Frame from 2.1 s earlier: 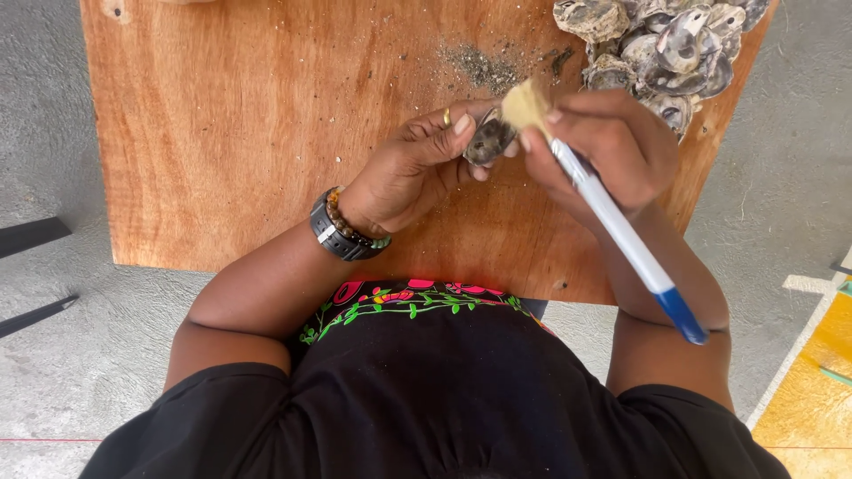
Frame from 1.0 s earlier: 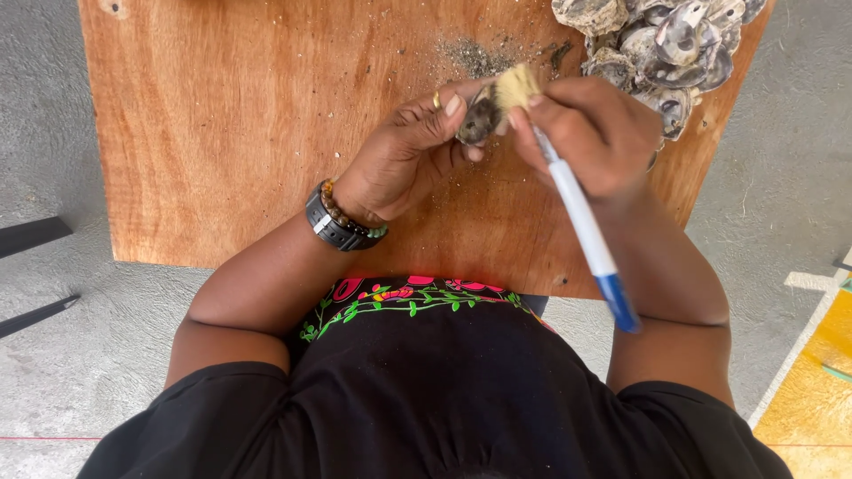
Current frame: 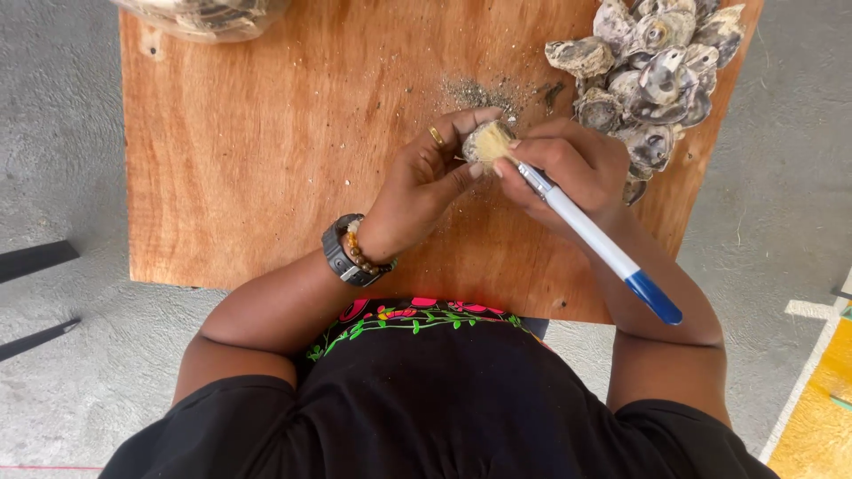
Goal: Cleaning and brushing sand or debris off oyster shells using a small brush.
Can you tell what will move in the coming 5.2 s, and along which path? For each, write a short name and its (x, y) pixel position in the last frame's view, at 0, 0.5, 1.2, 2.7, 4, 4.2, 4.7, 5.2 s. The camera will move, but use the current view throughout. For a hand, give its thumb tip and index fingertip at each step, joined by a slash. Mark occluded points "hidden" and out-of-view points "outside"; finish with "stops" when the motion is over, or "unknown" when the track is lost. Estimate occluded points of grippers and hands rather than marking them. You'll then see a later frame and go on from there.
white and blue paintbrush: (575, 222) (613, 205) (583, 207) (579, 193) (607, 205) (567, 199) (578, 195) (614, 198)
small gray oyster shell: (485, 144) (484, 134) (476, 146) (471, 132) (474, 122) (469, 117) (469, 117) (476, 127)
left hand: (483, 175)/(494, 115) (479, 165)/(479, 121) (472, 170)/(472, 140) (471, 154)/(471, 125) (457, 140)/(460, 110) (453, 135)/(459, 109) (448, 132)/(458, 111) (463, 149)/(464, 121)
right hand: (496, 163)/(521, 158) (529, 131)/(556, 139) (510, 142)/(537, 153) (512, 118)/(539, 137) (523, 131)/(543, 141) (506, 119)/(529, 134) (511, 118)/(538, 129) (534, 125)/(555, 130)

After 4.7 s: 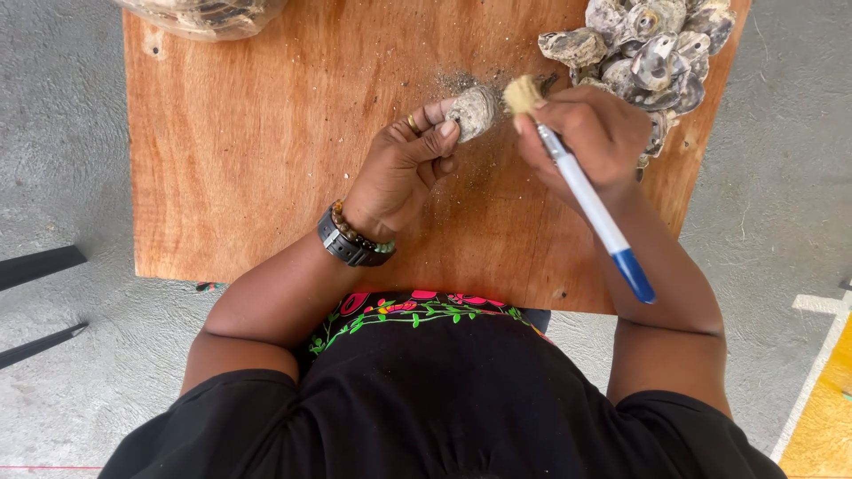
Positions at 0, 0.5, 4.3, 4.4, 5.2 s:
white and blue paintbrush: (580, 188) (617, 190) (515, 196) (521, 198) (553, 161)
large cream oyster shell: hidden hidden hidden (242, 8) (336, 132)
left hand: (449, 128)/(458, 108) (463, 145)/(464, 117) unknown
right hand: (511, 112)/(538, 122) (534, 119)/(555, 123) (441, 169)/(454, 164) (449, 164)/(463, 155) (479, 142)/(487, 130)

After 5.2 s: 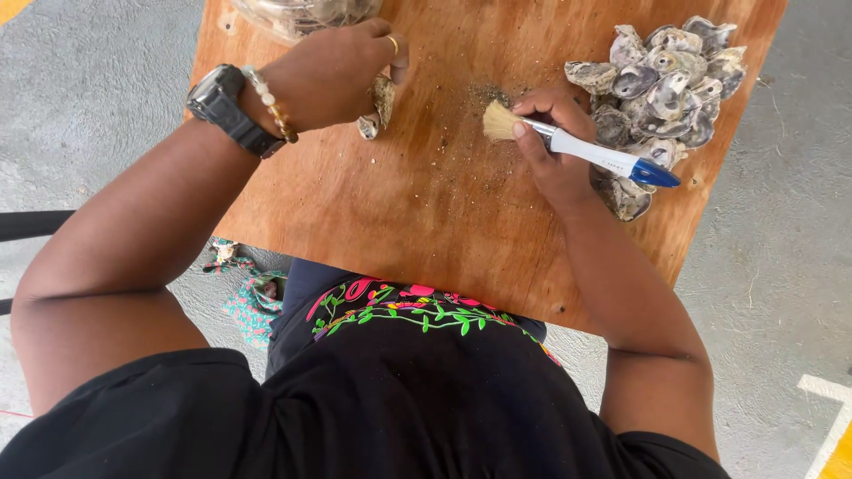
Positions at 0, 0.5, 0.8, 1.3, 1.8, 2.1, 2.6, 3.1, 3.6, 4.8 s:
white and blue paintbrush: (580, 149) (603, 149) (570, 163) (590, 176) (648, 168) (635, 169) (603, 174) (619, 165) (600, 187) (603, 181)
large cream oyster shell: (383, 97) (411, 63) (498, 93) (502, 115) (504, 104) (500, 107) (501, 116) (507, 120) (499, 104) (512, 102)
cupped gray and white oyster shell: (369, 126) (393, 101) stops
left hand: (367, 98)/(394, 74) (414, 70)/(393, 49) (470, 71)/(507, 83) (484, 93)/(514, 91) (467, 76)/(512, 85) (504, 132)/(500, 63) (504, 149)/(503, 78) (504, 154)/(506, 87) (499, 134)/(496, 79) (495, 123)/(502, 95)
right hand: (515, 122)/(522, 115) (532, 122)/(554, 112) (515, 120)/(542, 113) (537, 119)/(561, 127) (588, 109)/(615, 107) (569, 123)/(583, 113) (544, 123)/(562, 125) (561, 106)/(581, 116) (536, 126)/(555, 130) (541, 125)/(566, 125)

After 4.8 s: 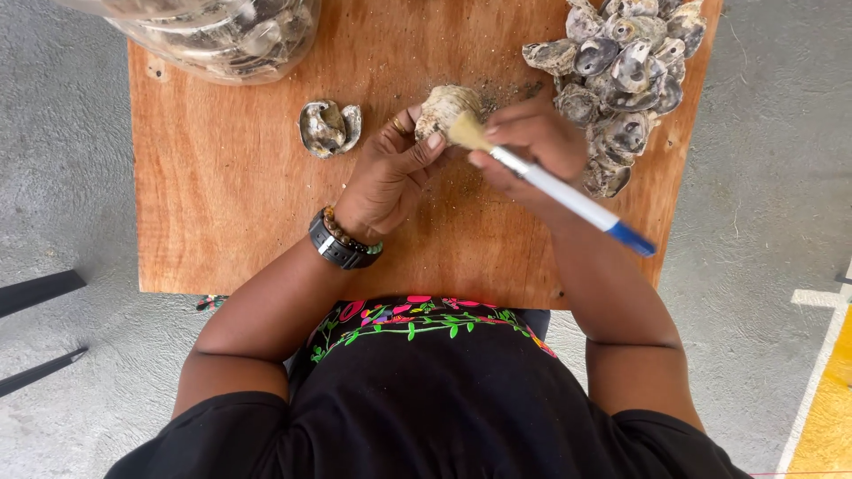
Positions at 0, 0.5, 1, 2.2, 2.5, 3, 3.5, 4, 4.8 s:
white and blue paintbrush: (550, 185) (531, 200) (566, 169) (553, 204) (567, 192) (533, 213) (531, 209) (567, 191) (579, 166)
large cream oyster shell: (447, 114) (442, 114) (444, 115) (447, 133) (436, 121) (450, 131) (444, 136) (448, 134) (444, 125)
left hand: (434, 139)/(437, 108) (435, 139)/(441, 115) (439, 148)/(438, 122) (447, 164)/(451, 128) (433, 151)/(435, 122) (448, 167)/(452, 136) (443, 159)/(451, 140) (443, 160)/(446, 139) (439, 152)/(443, 133)
right hand: (478, 137)/(502, 134) (478, 144)/(495, 146) (501, 120)/(519, 126) (487, 139)/(505, 140) (495, 126)/(513, 128) (473, 143)/(490, 143) (473, 146)/(493, 145) (495, 127)/(511, 126) (497, 115)/(512, 118)

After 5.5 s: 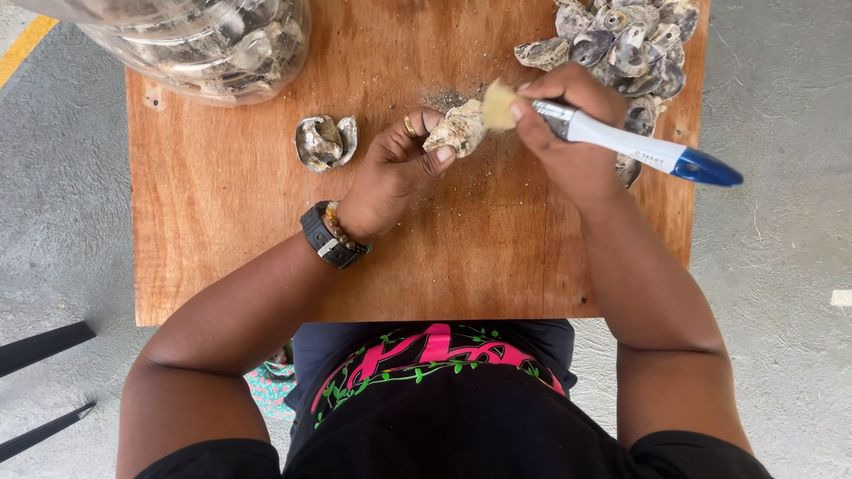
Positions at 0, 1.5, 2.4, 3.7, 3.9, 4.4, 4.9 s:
white and blue paintbrush: (611, 138) (599, 167) (606, 155) (600, 149) (623, 142) (586, 163) (571, 181)
large cream oyster shell: (455, 130) (457, 124) (451, 121) (449, 118) (435, 128) (456, 140) (462, 158)
left hand: (451, 154)/(455, 136) (434, 141)/(454, 119) (429, 141)/(446, 116) (428, 141)/(436, 116) (424, 136)/(421, 122) (463, 172)/(465, 146) (469, 188)/(475, 163)
right hand: (513, 108)/(527, 108) (509, 139)/(519, 134) (514, 119)/(525, 115) (517, 102)/(530, 99) (537, 97)/(558, 90) (492, 136)/(509, 124) (479, 141)/(507, 135)

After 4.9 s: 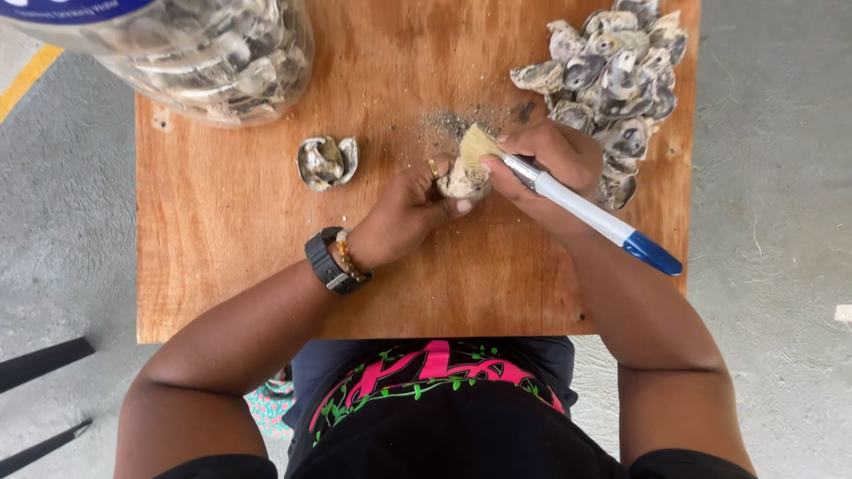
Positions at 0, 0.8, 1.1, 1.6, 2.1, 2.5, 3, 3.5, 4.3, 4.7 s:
white and blue paintbrush: (571, 202) (580, 208) (579, 218) (566, 225) (585, 213) (580, 223) (583, 226) (571, 217) (532, 229) (529, 217)
large cream oyster shell: (465, 178) (459, 167) (454, 162) (454, 156) (458, 161) (458, 162) (466, 171) (451, 152) (450, 163) (450, 167)
left hand: (471, 207)/(477, 183) (458, 186)/(468, 182) (454, 180)/(462, 177) (449, 173)/(460, 165) (459, 180)/(468, 164) (460, 181)/(465, 168) (467, 190)/(474, 155) (445, 168)/(449, 138) (435, 148)/(455, 140) (432, 144)/(457, 143)
right hand: (480, 163)/(508, 158) (482, 174)/(501, 169) (480, 182)/(497, 182) (471, 204)/(486, 198) (487, 174)/(504, 169) (484, 179)/(503, 173) (488, 179)/(509, 169) (477, 187)/(497, 178) (464, 196)/(486, 171) (485, 226)/(477, 164)

